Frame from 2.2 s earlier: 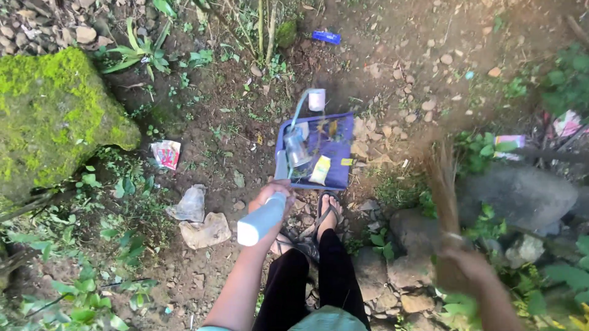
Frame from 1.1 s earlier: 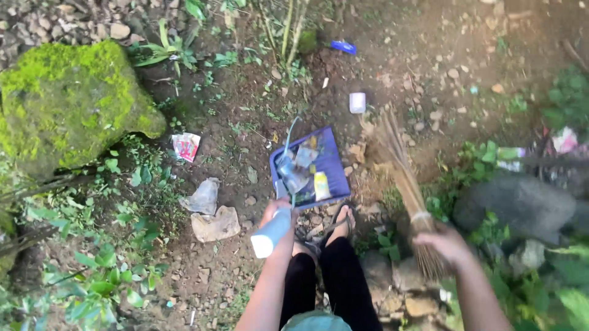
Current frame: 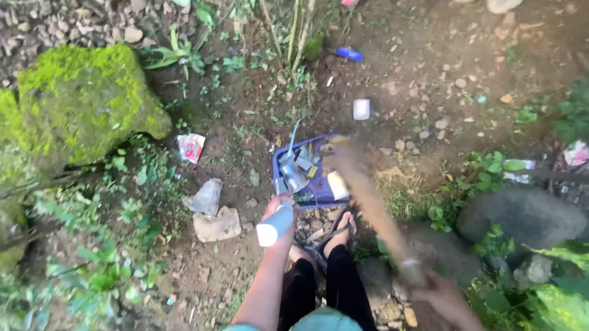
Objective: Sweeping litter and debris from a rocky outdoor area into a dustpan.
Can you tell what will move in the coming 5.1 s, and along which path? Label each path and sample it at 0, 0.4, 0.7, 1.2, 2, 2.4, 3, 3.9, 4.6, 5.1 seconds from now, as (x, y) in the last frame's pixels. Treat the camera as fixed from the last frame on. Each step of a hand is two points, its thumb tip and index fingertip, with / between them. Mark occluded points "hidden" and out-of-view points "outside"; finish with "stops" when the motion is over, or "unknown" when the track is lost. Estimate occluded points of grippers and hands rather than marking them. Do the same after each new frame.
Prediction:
purple long-handled dustpan: (309, 172) (309, 171) (303, 179) (293, 180) (311, 146) (315, 143) (308, 153) (243, 237) (210, 306) (214, 298)
stick broom: (387, 230) (367, 233) (345, 251) (354, 198) (389, 79) (424, 135) (405, 189) (319, 148) (245, 205) (175, 192)
small yellow and white bottle: (337, 185) (348, 169) (300, 165) (292, 172) (306, 140) (309, 139) (301, 146) (225, 237) (196, 310) (204, 306)
small white plastic cup: (362, 109) (362, 109) (362, 109) (362, 109) (362, 109) (342, 118) (331, 157) (242, 244) outside (164, 326)
blue wrapper: (349, 54) (349, 54) (349, 54) (349, 54) (343, 56) (350, 95) (336, 117) (318, 145) stops
red and white sachet: (190, 147) (190, 147) (190, 147) (190, 147) (190, 147) (190, 147) (190, 147) (190, 147) (203, 204) (234, 213)
clear plastic cup: (291, 172) (290, 174) (284, 182) (276, 185) (295, 161) (301, 158) (294, 169) (237, 257) (212, 326) (220, 316)
pale blue plastic strip: (293, 138) (290, 138) (281, 143) (259, 151) (260, 140) (261, 139) (256, 147) (203, 249) outside outside
left hand: (293, 209)/(289, 204) (291, 211)/(286, 207) (279, 223)/(271, 221) (262, 230)/(252, 231) (285, 208)/(277, 212) (299, 208)/(290, 213) (310, 210)/(300, 214) (255, 321)/(247, 330) outside outside
right hand: (410, 297)/(417, 271) (363, 269)/(366, 261) (360, 313)/(362, 290) (361, 234)/(364, 222) (397, 113)/(404, 98) (461, 157)/(447, 135) (453, 216)/(433, 199) (362, 173)/(350, 147) (276, 211)/(254, 192) (203, 194)/(198, 181)

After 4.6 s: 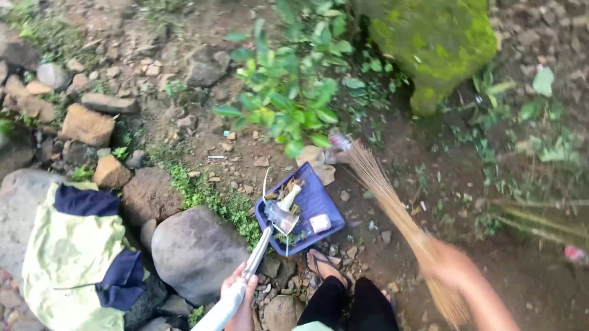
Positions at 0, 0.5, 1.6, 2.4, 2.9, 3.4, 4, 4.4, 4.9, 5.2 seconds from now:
purple long-handled dustpan: (298, 211) (303, 210) (310, 257) (301, 267) (302, 259) (303, 255) (313, 255) (318, 251) (321, 248) (317, 254)
stick broom: (410, 230) (395, 147) (374, 174) (375, 230) (376, 230) (400, 208) (394, 230) (405, 200) (406, 221) (377, 243)
small yellow and white bottle: (290, 197) (289, 199) (303, 252) (295, 262) (296, 252) (297, 249) (318, 243) (341, 238) (373, 222) (373, 222)
small white plastic cup: (320, 223) (327, 217) (335, 250) (327, 261) (328, 254) (327, 252) (340, 252) (344, 248) stops
red and white sachet: (339, 143) (321, 165) (321, 165) (307, 202) (310, 204) (305, 201) (316, 196) (315, 196) (317, 196) (309, 199)
tan crumpled wrapper: (316, 163) (316, 163) (316, 163) (300, 205) (300, 214) (307, 246) (307, 246) (307, 246) (317, 248) (315, 252)
dirty translucent plastic bag: (338, 156) (338, 156) (334, 162) (335, 170) (335, 170) (337, 172) (345, 179) (346, 174) (331, 192) (322, 202)
clear plastic cup: (280, 217) (287, 220) (300, 275) (288, 282) (289, 272) (288, 269) (299, 265) (304, 263) stops
pale blue plastic strip: (265, 187) (262, 194) (269, 258) (264, 268) (267, 263) (266, 263) (276, 265) (280, 264) (282, 265) (280, 269)
left hand: (253, 278)/(243, 273) (266, 287)/(255, 289) outside outside (278, 325)/(271, 329) (278, 324)/(268, 325) (290, 308)/(282, 310) (295, 302)/(287, 303) (306, 305)/(296, 307) (310, 301)/(300, 303)
right hand: (424, 271)/(427, 238) (406, 182)/(410, 169) (400, 208)/(399, 182) (418, 262)/(399, 235) (408, 261)/(396, 240) (435, 245)/(428, 219) (422, 264)/(413, 239) (426, 244)/(428, 213) (432, 259)/(426, 223) (412, 276)/(403, 253)

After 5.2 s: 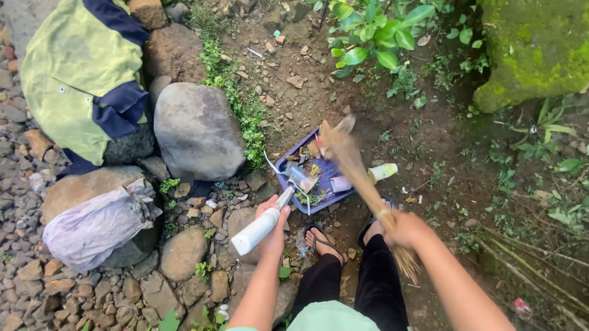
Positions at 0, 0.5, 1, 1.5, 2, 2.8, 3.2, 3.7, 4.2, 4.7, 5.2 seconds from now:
purple long-handled dustpan: (315, 172) (320, 175) (332, 188) (361, 201) (358, 202) (328, 184) (320, 181) (327, 181) (316, 198) (320, 204) (327, 199)
stick broom: (370, 198) (416, 225) (419, 274) (436, 303) (408, 278) (417, 211) (378, 224) (366, 134) (400, 197) (373, 201) (395, 181)
small yellow and white bottle: (383, 172) (383, 172) (349, 164) (418, 185) (418, 185) (418, 185) (324, 140) (323, 130) (311, 185) (307, 184) (302, 183)
small white plastic cup: (340, 184) (339, 188) (329, 204) (357, 220) (354, 222) (335, 199) (328, 197) (338, 197) (331, 210) (334, 214) (343, 209)
blue wrapper: (404, 246) (404, 246) (406, 247) (408, 247) (399, 205) (384, 142) (368, 125) (348, 104) (345, 160) (347, 200) (347, 200)
red and white sachet: (318, 145) (306, 160) (330, 171) (355, 181) (351, 182) (313, 171) hidden hidden hidden hidden hidden
tan crumpled wrapper: (331, 143) (315, 162) (343, 177) (383, 191) (379, 194) (330, 168) (317, 166) (318, 154) (284, 196) (288, 208) (303, 212)
dirty translucent plastic bag: (344, 129) (370, 147) (332, 137) (316, 133) (316, 133) (316, 133) (316, 133) (316, 133) (308, 175) stops
clear plastic cup: (300, 177) (301, 183) (315, 185) (344, 195) (340, 198) (310, 193) (304, 190) (313, 197) (307, 218) (314, 223) (322, 219)
pale blue plastic strip: (273, 166) (273, 169) (293, 160) (329, 159) (325, 164) (279, 176) (274, 173) (279, 188) (274, 222) (281, 233) (287, 230)
left hand: (286, 208)/(276, 205) (287, 211)/(279, 206) (290, 233)/(283, 228) (302, 248)/(296, 245) (298, 250)/(293, 244) (289, 237)/(279, 237) (293, 238)/(282, 234) (323, 250)/(313, 250) (330, 268)/(322, 272) (316, 295)/(331, 280) (361, 284)/(345, 275)
right hand: (387, 238)/(388, 217) (400, 258)/(416, 248) outside/(421, 307) outside (416, 316)/(404, 310) (412, 255)/(419, 237) (393, 263)/(388, 241) (393, 169)/(391, 144) (455, 229)/(436, 196) (425, 238)/(408, 208) (441, 213)/(419, 175)

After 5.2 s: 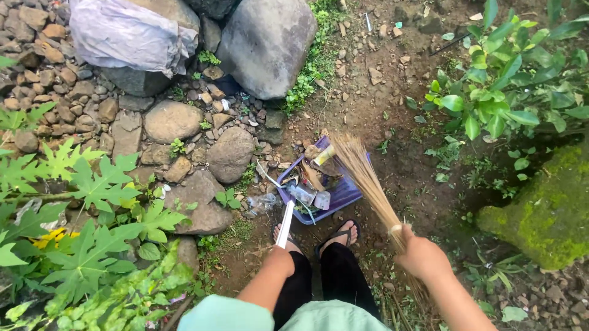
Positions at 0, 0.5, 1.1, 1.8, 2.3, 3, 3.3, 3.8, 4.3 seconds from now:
purple long-handled dustpan: (318, 182) (329, 185) (331, 150) (296, 178) (304, 187) (282, 231) (276, 248) (291, 256) (285, 258)
stick broom: (387, 213) (377, 242) (421, 179) (368, 100) (414, 194) (380, 263) (375, 263) (358, 269) (314, 276)
small yellow and white bottle: (325, 154) (320, 168) (337, 98) (329, 68) (301, 236) (301, 236) (301, 236) (306, 256) hidden
small white plastic cup: (322, 200) (330, 185) (341, 163) (307, 190) (312, 204) (287, 250) (281, 267) (301, 273) (300, 268)
blue wrapper: (326, 196) (326, 196) (326, 196) (326, 196) (326, 196) (326, 196) (326, 196) (326, 196) (303, 222)
tan crumpled wrapper: (311, 176) (310, 183) (316, 149) (281, 179) (290, 185) (272, 226) (265, 243) (283, 251) (275, 257)
dirty translucent plastic bag: (314, 153) (306, 174) (304, 131) (274, 167) (289, 171) (279, 193) (271, 208) (283, 218) (275, 227)
clear plastic cup: (301, 193) (314, 205) (316, 169) (284, 198) (288, 205) (264, 244) (258, 262) (278, 272) (279, 279)
pale blue plastic strip: (270, 177) (284, 209) (283, 174) (246, 203) (255, 206) (234, 230) (231, 241) (244, 259) (243, 286)
left hand: (289, 260)/(281, 244) (299, 273)/(293, 250) (291, 251)/(284, 222) (266, 296)/(261, 265) (253, 303)/(257, 271) (216, 324)/(226, 295) outside/(225, 307) (260, 330)/(257, 318) outside/(266, 329)
right hand: (398, 261)/(406, 224) (403, 298)/(405, 255) (414, 222)/(432, 201) (378, 136)/(387, 119) (435, 239)/(437, 202) (379, 304)/(392, 280) (372, 302)/(386, 279) (363, 307)/(373, 290) (355, 322)/(346, 289)

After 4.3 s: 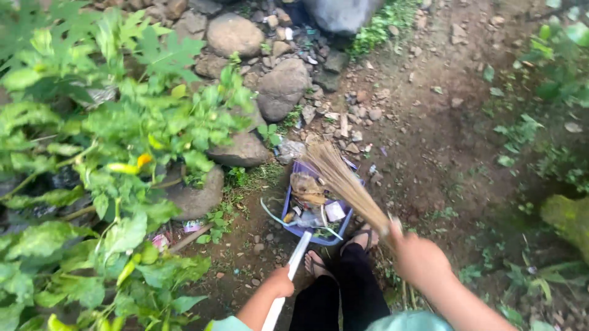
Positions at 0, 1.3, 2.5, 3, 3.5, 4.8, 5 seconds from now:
purple long-handled dustpan: (320, 198) (336, 195) (338, 188) (346, 182) (355, 167) (344, 105) (359, 100)
stick broom: (364, 204) (409, 155) (422, 196) (421, 134) (432, 123) (494, 47) (453, 63)
small yellow and white bottle: hidden (340, 165) (384, 91) hidden hidden outside outside
small white plastic cup: (334, 211) (347, 209) (350, 199) (356, 196) (367, 178) (358, 114) (369, 113)
blue wrapper: (350, 164) (353, 159) (407, 87) (415, 50) (440, 28) outside outside
tan crumpled wrapper: (310, 195) (328, 191) (326, 183) (333, 177) (341, 161) (332, 96) (346, 92)
dirty translucent plastic bag: (304, 182) (320, 172) (408, 118) (406, 88) (477, 63) outside outside
clear plastic cup: (310, 217) (322, 211) (325, 205) (331, 198) (341, 183) (327, 118) (341, 114)
pale blue plastic strip: (272, 214) (287, 210) (290, 209) (295, 199) (304, 187) (295, 124) (306, 118)
crushed clear plastic bottle: (290, 150) (359, 98) (391, 74) (397, 68) hidden outside outside
left hand: (286, 284)/(286, 262) (300, 275)/(302, 258) (305, 268)/(306, 251) (318, 266)/(313, 249) (317, 251)/(319, 233) (269, 180)/(279, 161) (281, 184)/(289, 164)
right hand: (402, 257)/(397, 225) (408, 187)/(421, 174) (419, 242)/(432, 221) (422, 162)/(426, 156) (442, 148)/(438, 145) (505, 84)/(482, 95) (483, 77)/(474, 93)

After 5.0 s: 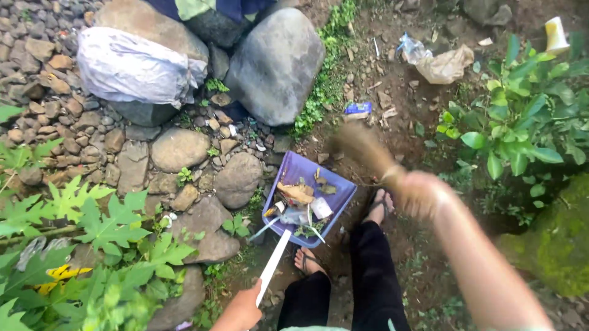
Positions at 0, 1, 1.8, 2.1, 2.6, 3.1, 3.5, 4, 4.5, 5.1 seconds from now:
purple long-handled dustpan: (308, 198) (363, 128) (417, 51) (420, 8) outside outside outside outside outside outside
stick broom: (379, 164) (457, 56) outside (563, 16) outside outside outside outside outside outside
small yellow and white bottle: (556, 36) (556, 36) (556, 36) (556, 36) (556, 36) (556, 36) (556, 36) outside outside outside
small white plastic cup: (320, 209) (375, 135) (434, 64) (438, 21) outside outside outside outside outside outside
blue wrapper: (358, 109) (358, 109) (358, 109) (358, 109) (358, 109) (358, 109) (358, 109) (358, 109) outside outside
tan crumpled wrapper: (295, 193) (348, 125) (406, 42) outside outside outside outside outside outside outside
dirty translucent plastic bag: (445, 65) (445, 65) outside outside outside outside outside outside outside outside
clear plastic cup: (295, 215) (351, 146) (399, 69) (401, 28) outside outside outside outside outside outside
pale blue plastic strip: (264, 228) (317, 161) (359, 78) (361, 39) outside outside outside outside outside outside
crushed clear plastic bottle: (412, 49) (412, 49) (412, 49) (412, 49) outside outside outside outside outside outside
left hand: (253, 311)/(258, 280) (333, 241)/(328, 217) (370, 138)/(377, 132) (357, 85)/(362, 80) (352, 2)/(356, 11) outside outside outside outside outside
right hand: (405, 178)/(403, 188) (484, 73)/(471, 81) outside outside/(566, 61) outside outside outside outside outside outside

